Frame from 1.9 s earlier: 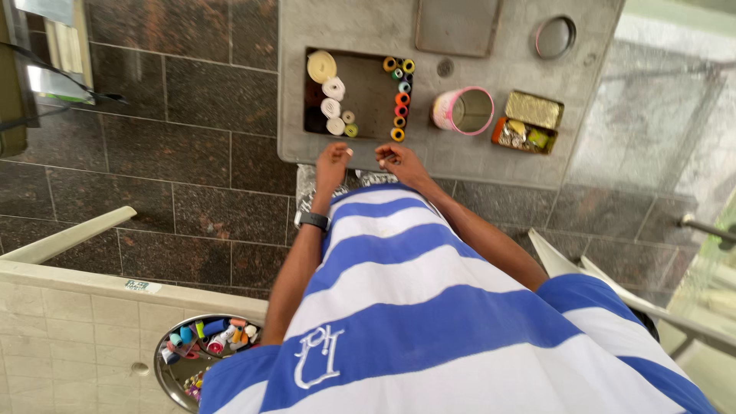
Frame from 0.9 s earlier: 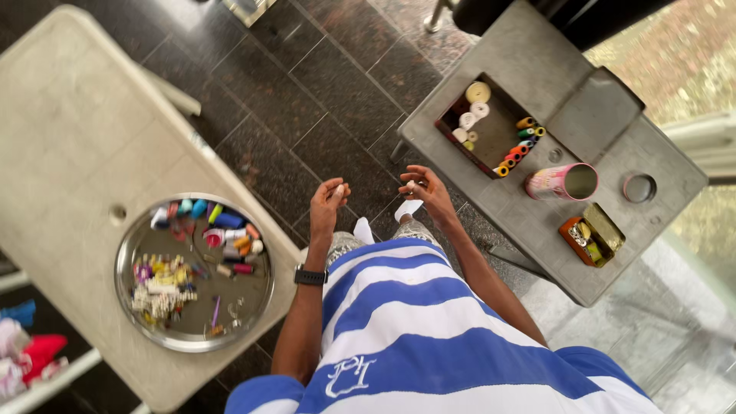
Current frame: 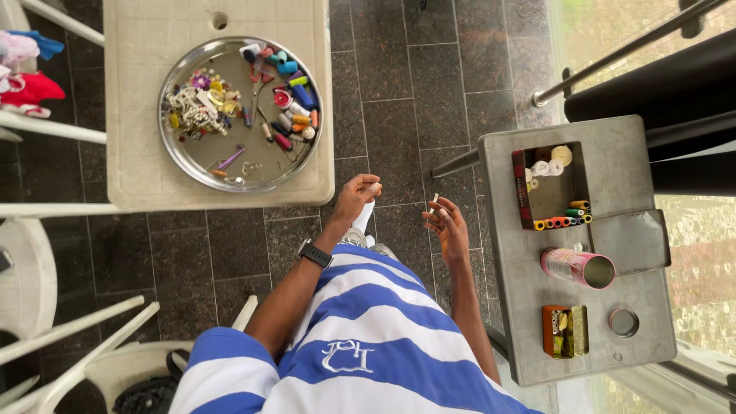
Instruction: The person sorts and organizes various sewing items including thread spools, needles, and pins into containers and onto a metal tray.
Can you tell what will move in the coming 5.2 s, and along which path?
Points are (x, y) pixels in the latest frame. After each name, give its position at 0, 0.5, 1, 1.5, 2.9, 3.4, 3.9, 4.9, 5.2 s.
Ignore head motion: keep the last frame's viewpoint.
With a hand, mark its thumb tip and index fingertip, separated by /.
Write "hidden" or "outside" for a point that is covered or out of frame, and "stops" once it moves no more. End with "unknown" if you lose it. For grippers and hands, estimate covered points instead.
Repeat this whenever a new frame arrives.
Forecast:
magenta thread spool: (283, 140) (283, 140) (283, 140) (283, 140) (283, 140) (283, 140) (298, 193) (299, 196) (287, 197)
beige thread spool: (267, 131) (267, 131) (267, 131) (267, 131) (267, 131) (275, 163) (283, 194) (293, 204) (292, 205)
left hand: (376, 186)/(379, 180) (353, 178)/(357, 173) (297, 198)/(299, 191) (276, 215)/(278, 209) (285, 196)/(271, 175) (285, 201)/(281, 187) (286, 200)/(280, 188) (295, 200)/(296, 193) (288, 187)/(301, 192)
right hand: (443, 211)/(441, 198) (412, 209)/(409, 197) (342, 205)/(343, 193) (315, 216)/(316, 206) (294, 209)/(296, 200) (292, 207)/(288, 198) (303, 211)/(295, 199) (297, 201)/(295, 195) (288, 205)/(290, 194)

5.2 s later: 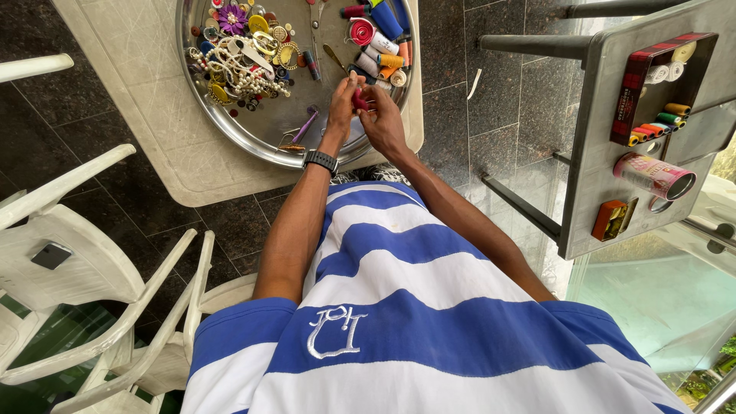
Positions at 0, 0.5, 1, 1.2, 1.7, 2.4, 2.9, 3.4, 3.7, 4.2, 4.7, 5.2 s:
magenta thread spool: (359, 100) (342, 97) (330, 101) (325, 104) (320, 105) (335, 135) (318, 182) (382, 209) (478, 244) (575, 293) (619, 265) (683, 210)
beige thread spool: (354, 103) (353, 108) (342, 111) (337, 114) hidden hidden hidden hidden hidden hidden hidden hidden
navy thread spool: (359, 72) (359, 72) (359, 72) (359, 72) (375, 66) (345, 133) (337, 180) (409, 223) (512, 268) (611, 325) (654, 292) (728, 231)
pale lavender thread spool: (367, 64) (367, 64) (367, 64) (367, 64) hidden hidden (347, 174) (424, 213) (524, 258) (611, 312) (664, 296) outside
left hand: (351, 75)/(364, 81) (357, 91)/(356, 87) (349, 94)/(347, 88) (343, 94)/(341, 90) (339, 97)/(338, 92) (361, 123)/(356, 110) (322, 147)/(326, 141) (384, 170)/(390, 163) (472, 205)/(474, 199) (557, 254)/(553, 250) (593, 234)/(586, 235) (648, 189)/(637, 194)
right hand: (358, 111)/(362, 94) (374, 97)/(376, 80) (373, 82)/(373, 45) (377, 77)/(374, 48) (393, 71)/(390, 41) (354, 135)/(354, 108) (342, 170)/(340, 146) (401, 199)/(406, 179) (486, 235)/(497, 218) (563, 281)/(575, 274) (604, 267)/(619, 265) (663, 220)/(678, 221)

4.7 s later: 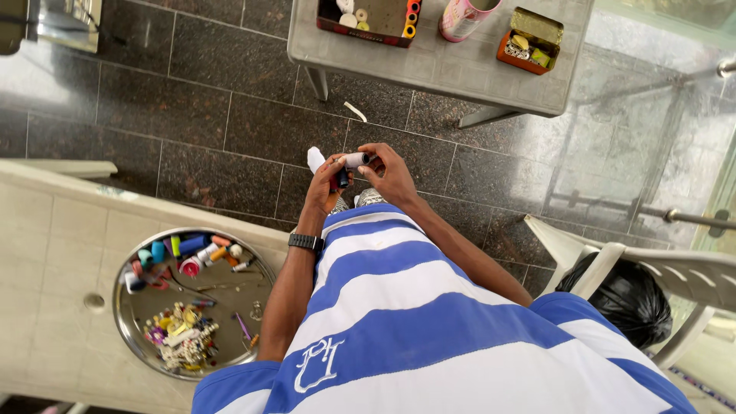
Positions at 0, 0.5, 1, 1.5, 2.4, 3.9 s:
magenta thread spool: (336, 182) (296, 126) (287, 93) (307, 50) (304, 17) (304, 23)
navy thread spool: (343, 178) (298, 117) (291, 81) (315, 33) outside outside
pale lavender thread spool: (357, 159) (303, 90) (299, 42) outside outside outside
left hand: (340, 159)/(347, 157) (301, 100)/(312, 101) (295, 66)/(303, 69) (314, 23)/(321, 29) outside outside/(316, 8)
right hand: (360, 170)/(361, 151) (314, 110)/(318, 90) (311, 68)/(318, 52) (358, 9)/outside outside outside

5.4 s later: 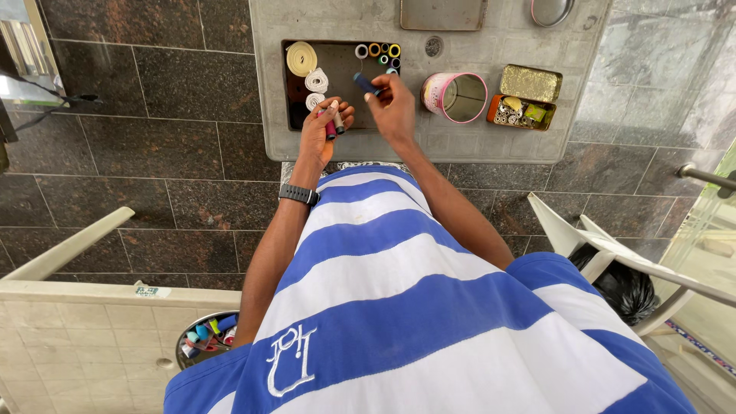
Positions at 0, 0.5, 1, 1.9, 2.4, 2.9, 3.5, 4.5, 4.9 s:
beige thread spool: (338, 122) (328, 121) (326, 121) (329, 118) (340, 116) (368, 76) (373, 59) (378, 54) (375, 51)
navy thread spool: (367, 84) (379, 52) (383, 38) (367, 50) stops
left hand: (333, 104)/(337, 100) (324, 111)/(328, 108) (325, 115)/(328, 113) (326, 114)/(331, 109) (342, 108)/(346, 97) (331, 109)/(335, 105) (329, 114)/(333, 110) (331, 122)/(334, 117) (330, 121)/(333, 117)
right hand: (368, 96)/(376, 84) (389, 69)/(390, 55) (395, 56)/(388, 46) (368, 99)/(374, 90) (346, 126)/(350, 113) (381, 83)/(387, 75) (394, 73)/(396, 61) (392, 72)/(393, 56) (385, 72)/(392, 53)

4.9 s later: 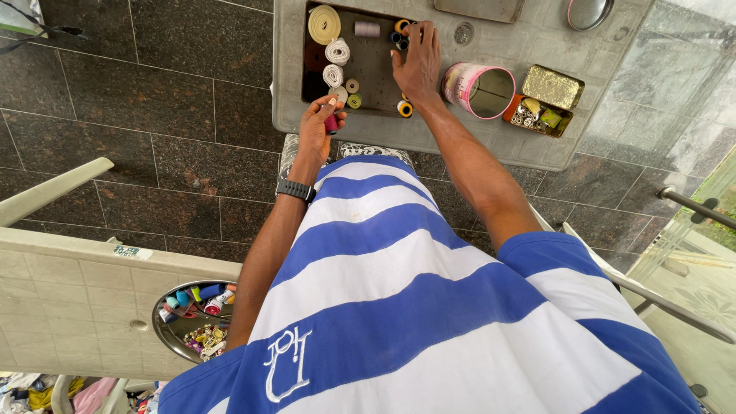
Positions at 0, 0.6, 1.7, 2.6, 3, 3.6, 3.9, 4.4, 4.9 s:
magenta thread spool: (331, 123) (323, 126) (321, 126) (322, 123) (327, 107) (357, 90) (375, 76) (397, 56) (401, 48)
pale lavender thread spool: (367, 29) hidden (390, 18) (388, 15) (373, 26) stops
left hand: (331, 102)/(333, 98) (320, 103)/(324, 99) (319, 106)/(323, 102) (318, 101)/(325, 99) (314, 97)/(326, 86) (344, 78)/(350, 73) (359, 82)/(359, 77) (360, 91)/(365, 89) (356, 94)/(360, 93)
right hand: (394, 53)/(405, 33) (372, 46)/(364, 30) (393, 27)/(398, 24) (385, 23)/(395, 18) (354, 82)/(361, 67) (359, 106)/(364, 86) (377, 89)/(388, 73) (396, 65)/(406, 55) (400, 56)/(410, 45)

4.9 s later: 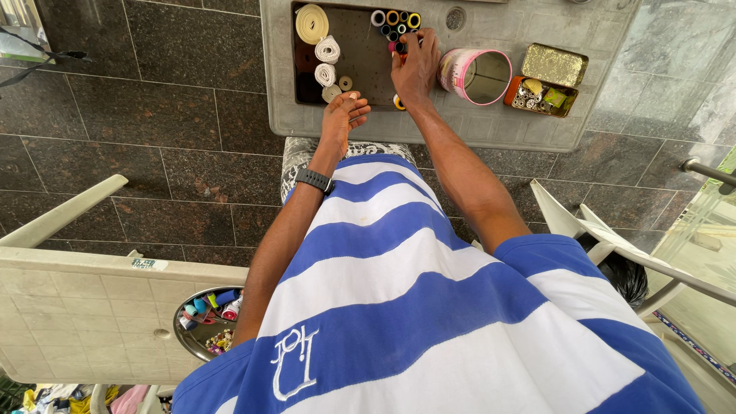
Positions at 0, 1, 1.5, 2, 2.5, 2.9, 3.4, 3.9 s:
magenta thread spool: (396, 47) (395, 46) (383, 72) stops
left hand: (354, 96)/(358, 95) (351, 96)/(356, 94) (347, 101)/(352, 98) (342, 150)/(349, 142) (354, 219)/(365, 210) (361, 289)/(371, 276) outside outside
right hand: (395, 54)/(404, 43) (393, 56)/(402, 36) (383, 106)/(387, 94) (370, 168)/(370, 161) (366, 236)/(364, 222) (371, 316)/(365, 300) outside outside

